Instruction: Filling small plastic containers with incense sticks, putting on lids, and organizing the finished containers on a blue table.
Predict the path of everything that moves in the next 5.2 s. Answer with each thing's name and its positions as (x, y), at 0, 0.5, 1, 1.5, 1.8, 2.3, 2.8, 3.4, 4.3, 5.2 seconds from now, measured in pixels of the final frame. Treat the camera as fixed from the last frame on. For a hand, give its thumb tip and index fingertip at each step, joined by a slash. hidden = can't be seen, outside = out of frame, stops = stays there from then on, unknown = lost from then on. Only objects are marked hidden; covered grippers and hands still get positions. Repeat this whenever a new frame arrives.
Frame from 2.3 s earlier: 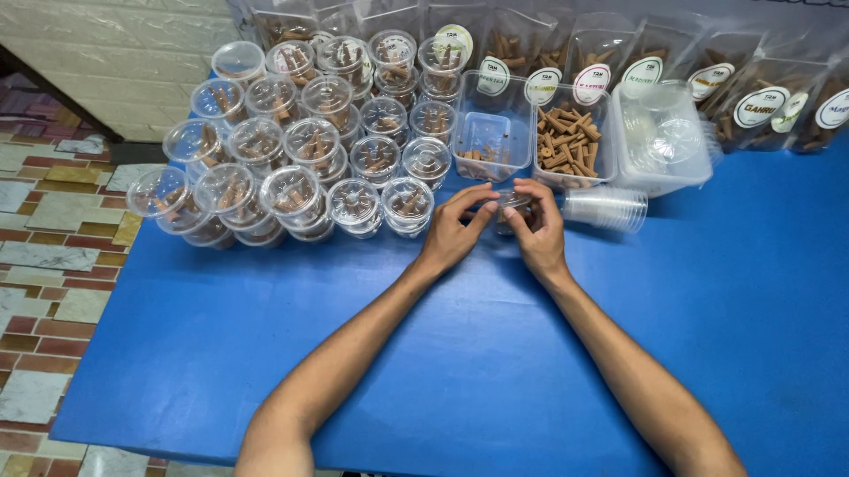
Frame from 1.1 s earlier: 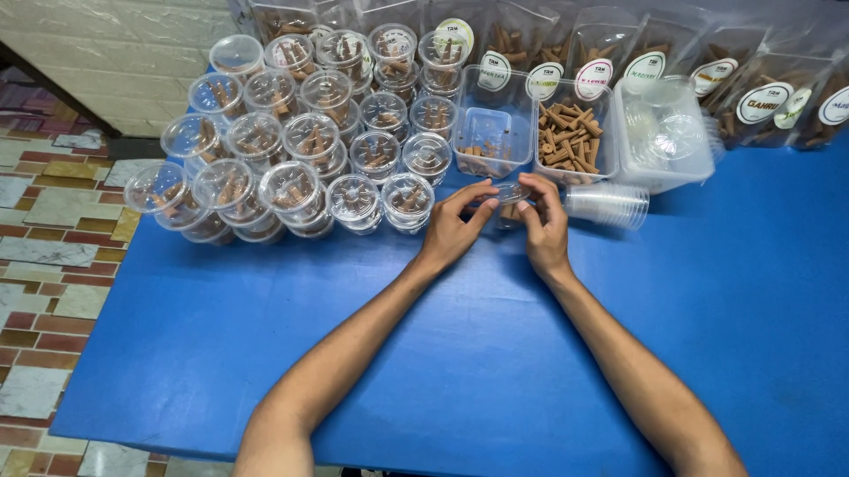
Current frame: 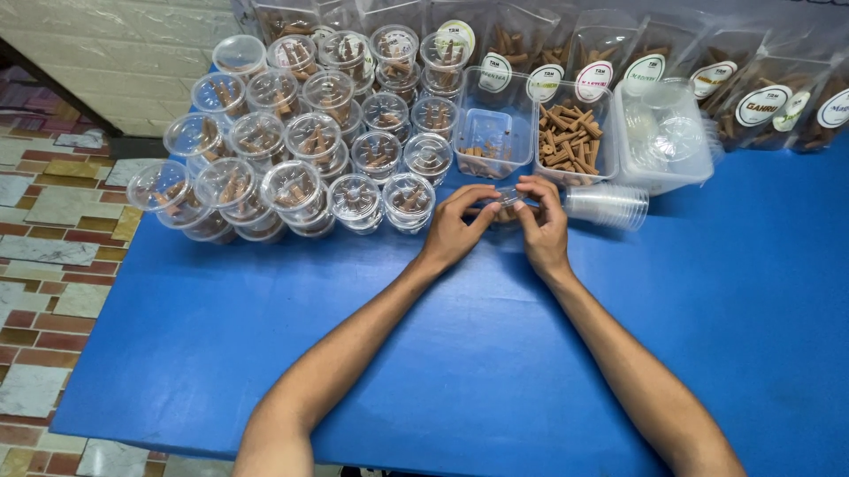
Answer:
lidded clear cup of incense cones: (508, 207) (510, 209) (510, 210) (508, 209) (507, 208) (509, 209) (507, 208) (506, 207) (398, 98) (380, 90)
left hand: (497, 204)/(500, 195) (497, 204)/(503, 196) (495, 204)/(504, 196) (495, 202)/(502, 195) (496, 201)/(501, 195) (493, 201)/(501, 195) (497, 203)/(499, 197) (497, 205)/(499, 196) (383, 117)/(379, 102) (379, 139)/(373, 104)
right hand: (518, 202)/(519, 186) (512, 202)/(516, 181) (508, 205)/(516, 189) (513, 202)/(513, 189) (512, 202)/(512, 189) (523, 199)/(523, 179) (516, 201)/(519, 189) (518, 204)/(518, 194) (396, 112)/(402, 111) (380, 108)/(374, 101)

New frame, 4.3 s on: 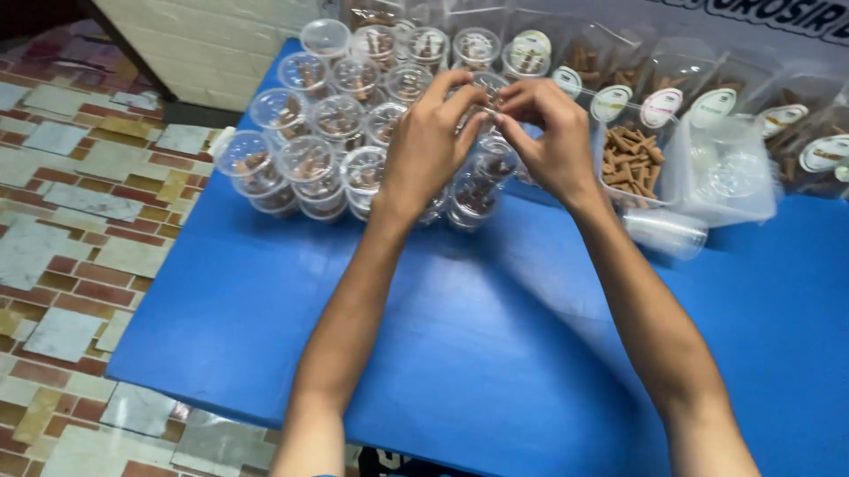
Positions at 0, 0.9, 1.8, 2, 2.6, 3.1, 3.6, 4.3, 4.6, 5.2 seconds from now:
lidded clear cup of incense cones: (486, 99) (461, 90) stops
small clear plastic cup: hidden hidden hidden hidden hidden hidden (627, 222) (592, 217) (567, 210) (551, 206)
left hand: (484, 117)/(484, 101) (463, 137)/(463, 103) (630, 258)/(655, 224) (649, 252)/(671, 215) (638, 244)/(661, 213) (638, 241)/(658, 216) (616, 236)/(643, 213) (577, 240)/(592, 191) (558, 234)/(562, 182) (548, 227)/(547, 178)
right hand: (496, 114)/(504, 113) (469, 108)/(467, 100) (700, 233)/(704, 219) (688, 235)/(695, 224) (678, 232)/(686, 222) (677, 233)/(685, 224) (675, 235)/(684, 225) (679, 231)/(686, 222) (591, 222)/(600, 204) (565, 224)/(566, 217)

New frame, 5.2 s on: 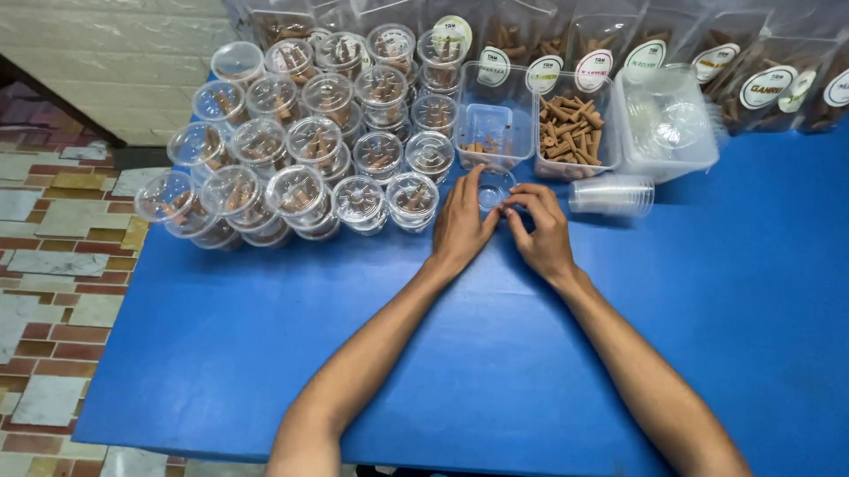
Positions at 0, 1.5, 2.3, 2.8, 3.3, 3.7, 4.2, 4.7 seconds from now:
small clear plastic cup: (494, 191) (503, 195) (505, 199) stops
left hand: (496, 212)/(483, 164) (506, 216)/(490, 167) (505, 223)/(490, 174) (505, 224)/(494, 180) stops
right hand: (508, 208)/(506, 201) (481, 151)/(482, 149) (515, 199)/(511, 190) (502, 202)/(507, 198) (503, 200)/(505, 195) (509, 195)/(508, 187) (482, 130)/(480, 116) (474, 146)/(471, 141)

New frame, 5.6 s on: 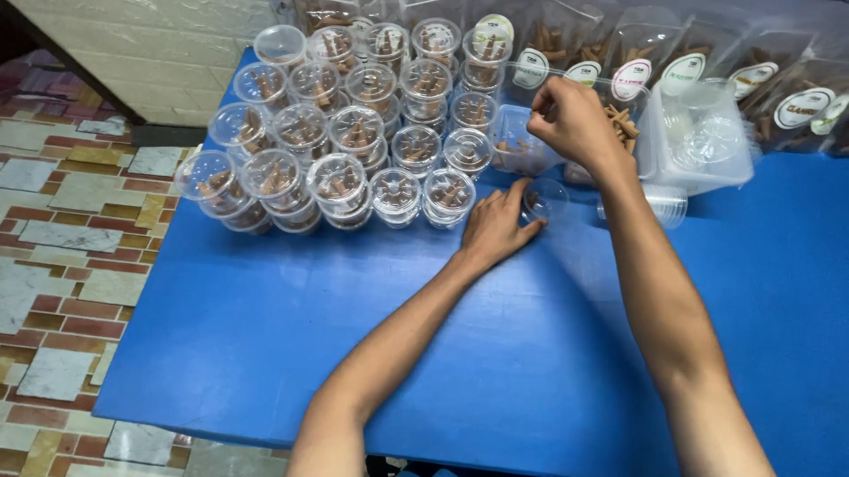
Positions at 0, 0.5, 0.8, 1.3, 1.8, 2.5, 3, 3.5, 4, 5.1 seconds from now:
brown incense cone: (539, 114) (546, 184) (536, 198) stops
brown incense cone: hidden hidden hidden hidden hidden hidden hidden (513, 118) (541, 185) (537, 199)
right hand: (537, 119)/(538, 111) (558, 189)/(550, 186) (553, 194)/(541, 189) (549, 200)/(542, 193) (548, 200)/(541, 192) (513, 139)/(506, 131) (495, 147)/(496, 144) (507, 136)/(513, 121) (555, 190)/(549, 186) (546, 210)/(544, 203)

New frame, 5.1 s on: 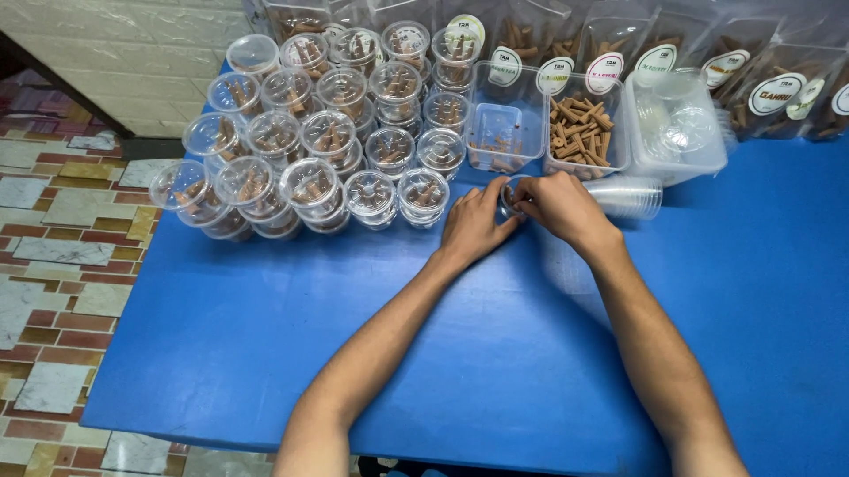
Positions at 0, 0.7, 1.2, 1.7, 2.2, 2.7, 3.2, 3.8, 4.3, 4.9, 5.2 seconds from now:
clear round plastic lid: hidden hidden hidden hidden hidden (672, 125) (633, 106) (527, 188) (528, 194) (529, 207) (526, 208)
left hand: (515, 222)/(505, 181) (517, 221)/(508, 185) (523, 219)/(515, 187) (524, 221)/(514, 190) (523, 221)/(513, 189) (521, 217)/(508, 189) (522, 218)/(503, 176) (526, 203)/(509, 167) (513, 191)/(518, 179) (518, 195)/(525, 189) (515, 194)/(521, 188)
right hand: (523, 207)/(521, 200) (540, 194)/(536, 188) (672, 141)/(675, 137) (663, 130)/(661, 134) (653, 135)/(658, 129) (647, 132)/(652, 128) (634, 121)/(628, 114) (550, 192)/(550, 179) (548, 196)/(545, 185) (551, 195)/(545, 188) (543, 197)/(541, 186)

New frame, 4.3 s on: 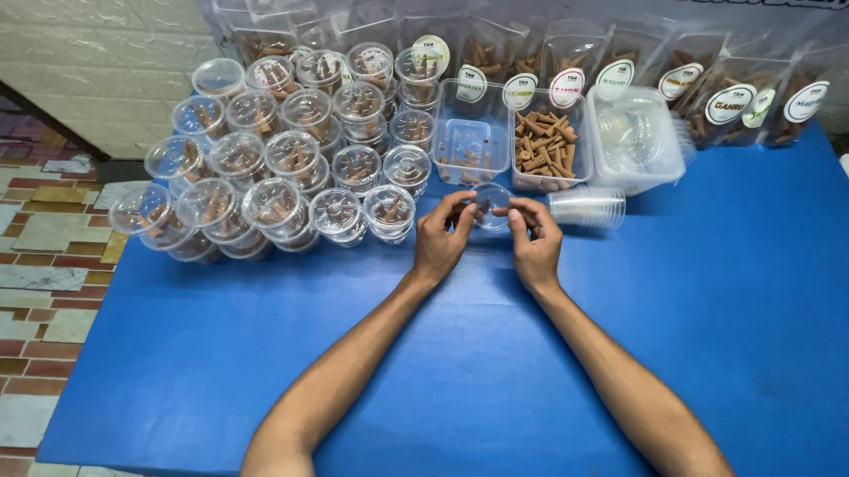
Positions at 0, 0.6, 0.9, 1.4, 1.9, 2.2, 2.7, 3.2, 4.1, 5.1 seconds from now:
left hand: (476, 205)/(480, 194) (481, 209)/(487, 203) (478, 209)/(484, 202) (492, 220)/(490, 202) (480, 210)/(487, 203) (482, 211)/(489, 204) (485, 215)/(493, 207) stops

